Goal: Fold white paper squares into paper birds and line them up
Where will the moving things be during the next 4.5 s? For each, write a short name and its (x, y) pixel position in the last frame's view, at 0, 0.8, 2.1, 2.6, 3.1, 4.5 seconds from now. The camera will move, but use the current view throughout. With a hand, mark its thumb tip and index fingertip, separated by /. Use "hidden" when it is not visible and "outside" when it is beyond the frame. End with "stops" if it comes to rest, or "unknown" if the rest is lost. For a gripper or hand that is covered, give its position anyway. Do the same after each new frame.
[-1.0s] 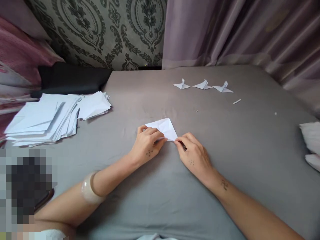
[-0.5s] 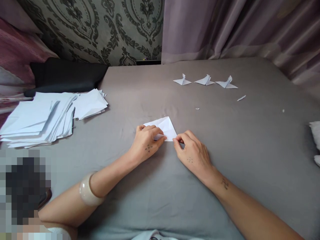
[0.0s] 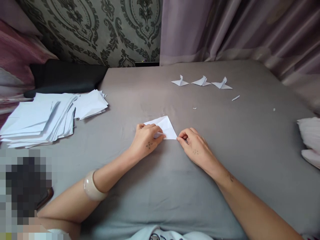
partly folded white paper: (165, 127) (163, 128) (176, 128) (173, 127) (170, 126) (176, 127)
left hand: (163, 135)/(162, 136) (156, 134)/(159, 127) (164, 144)/(165, 144) (162, 139)/(163, 141) (162, 138)/(160, 141) (163, 145)/(173, 141)
right hand: (180, 138)/(180, 139) (169, 148)/(168, 140) (179, 145)/(173, 144) (176, 138)/(176, 142) (175, 133)/(177, 137) (186, 140)/(183, 134)

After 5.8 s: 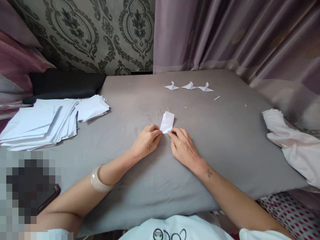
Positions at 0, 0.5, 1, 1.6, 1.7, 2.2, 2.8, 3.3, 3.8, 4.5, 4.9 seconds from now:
partly folded white paper: (167, 123) (167, 123) (167, 123) (167, 124) (168, 123) (164, 124) (160, 127) (160, 124) stops
left hand: (160, 134)/(164, 135) (152, 130)/(157, 129) (153, 130)/(159, 130) (156, 135)/(167, 132) (156, 136)/(169, 132) (155, 131)/(163, 129) (163, 138)/(162, 136) (163, 132)/(161, 135) (163, 131)/(161, 134) (163, 134)/(159, 133) (156, 131)/(153, 134)
right hand: (174, 139)/(166, 133) (164, 143)/(162, 133) (167, 141)/(166, 134) (167, 138)/(171, 124) (169, 134)/(172, 124) (174, 127)/(171, 124) (173, 138)/(168, 136) (170, 134)/(169, 136) (171, 133)/(172, 134) (171, 139)/(162, 136) (172, 140)/(163, 138)

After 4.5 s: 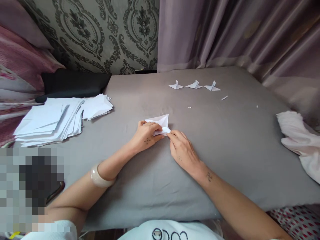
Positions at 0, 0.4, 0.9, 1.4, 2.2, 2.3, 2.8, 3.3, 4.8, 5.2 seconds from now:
left hand: (164, 135)/(161, 133) (157, 132)/(154, 134) (159, 130)/(156, 134) (155, 129)/(162, 131) (162, 135)/(164, 135) (161, 136)/(163, 137) (161, 139)/(165, 136) (163, 142)/(169, 136) stops
right hand: (173, 140)/(164, 136) (173, 141)/(164, 139) (173, 142)/(163, 135) (171, 141)/(163, 134) (174, 144)/(165, 138) (175, 145)/(166, 138) (183, 144)/(174, 142) (184, 144)/(174, 142) (176, 136)/(171, 136) (172, 135)/(173, 128)

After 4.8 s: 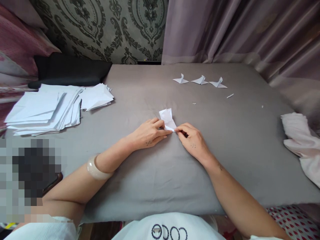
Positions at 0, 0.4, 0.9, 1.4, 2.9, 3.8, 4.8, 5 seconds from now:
left hand: (166, 137)/(172, 132) (168, 137)/(172, 132) (162, 128)/(163, 131) (164, 136)/(165, 138) (154, 131)/(168, 124) (164, 134)/(165, 131) (166, 133)/(168, 133) (165, 136)/(168, 135)
right hand: (180, 132)/(174, 132) (176, 131)/(176, 124) (182, 131)/(175, 130) (182, 135)/(173, 129) (178, 137)/(169, 133) (178, 138)/(168, 131) (180, 140)/(170, 134) (184, 141)/(173, 137)

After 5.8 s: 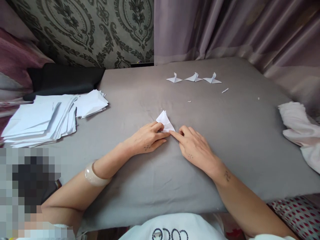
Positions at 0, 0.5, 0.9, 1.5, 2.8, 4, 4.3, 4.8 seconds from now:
left hand: (165, 140)/(170, 135) (160, 138)/(162, 140) (161, 134)/(162, 130) (160, 134)/(161, 138) (164, 131)/(163, 133) (162, 131)/(153, 128) (164, 134)/(161, 131) (163, 138)/(165, 137)
right hand: (183, 139)/(170, 133) (183, 136)/(176, 135) (174, 130)/(172, 131) (174, 135)/(172, 136) (175, 141)/(169, 136) (176, 142)/(166, 132) (177, 142)/(167, 135) (179, 144)/(168, 137)

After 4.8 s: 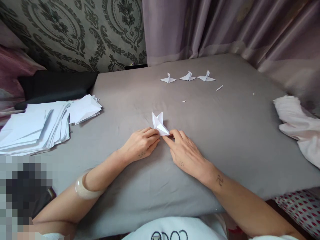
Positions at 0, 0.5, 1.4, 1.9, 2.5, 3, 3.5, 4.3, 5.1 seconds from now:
partly folded white paper: (159, 124) (160, 125) (160, 125) (161, 125) (160, 128) (162, 131) (148, 123) (159, 117) (156, 127)
left hand: (158, 140)/(161, 139) (156, 140)/(162, 138) (160, 143)/(164, 136) (163, 144)/(168, 137) (158, 134)/(163, 125) (154, 123)/(157, 127) (142, 119)/(145, 123) (156, 119)/(157, 115) (155, 122)/(153, 124)
right hand: (175, 145)/(164, 139) (181, 144)/(171, 144) (173, 135)/(175, 140) (174, 129)/(174, 134) (167, 132)/(168, 135) (174, 109)/(172, 115) (153, 127)/(158, 119) (163, 116)/(161, 113) (160, 120)/(155, 121)

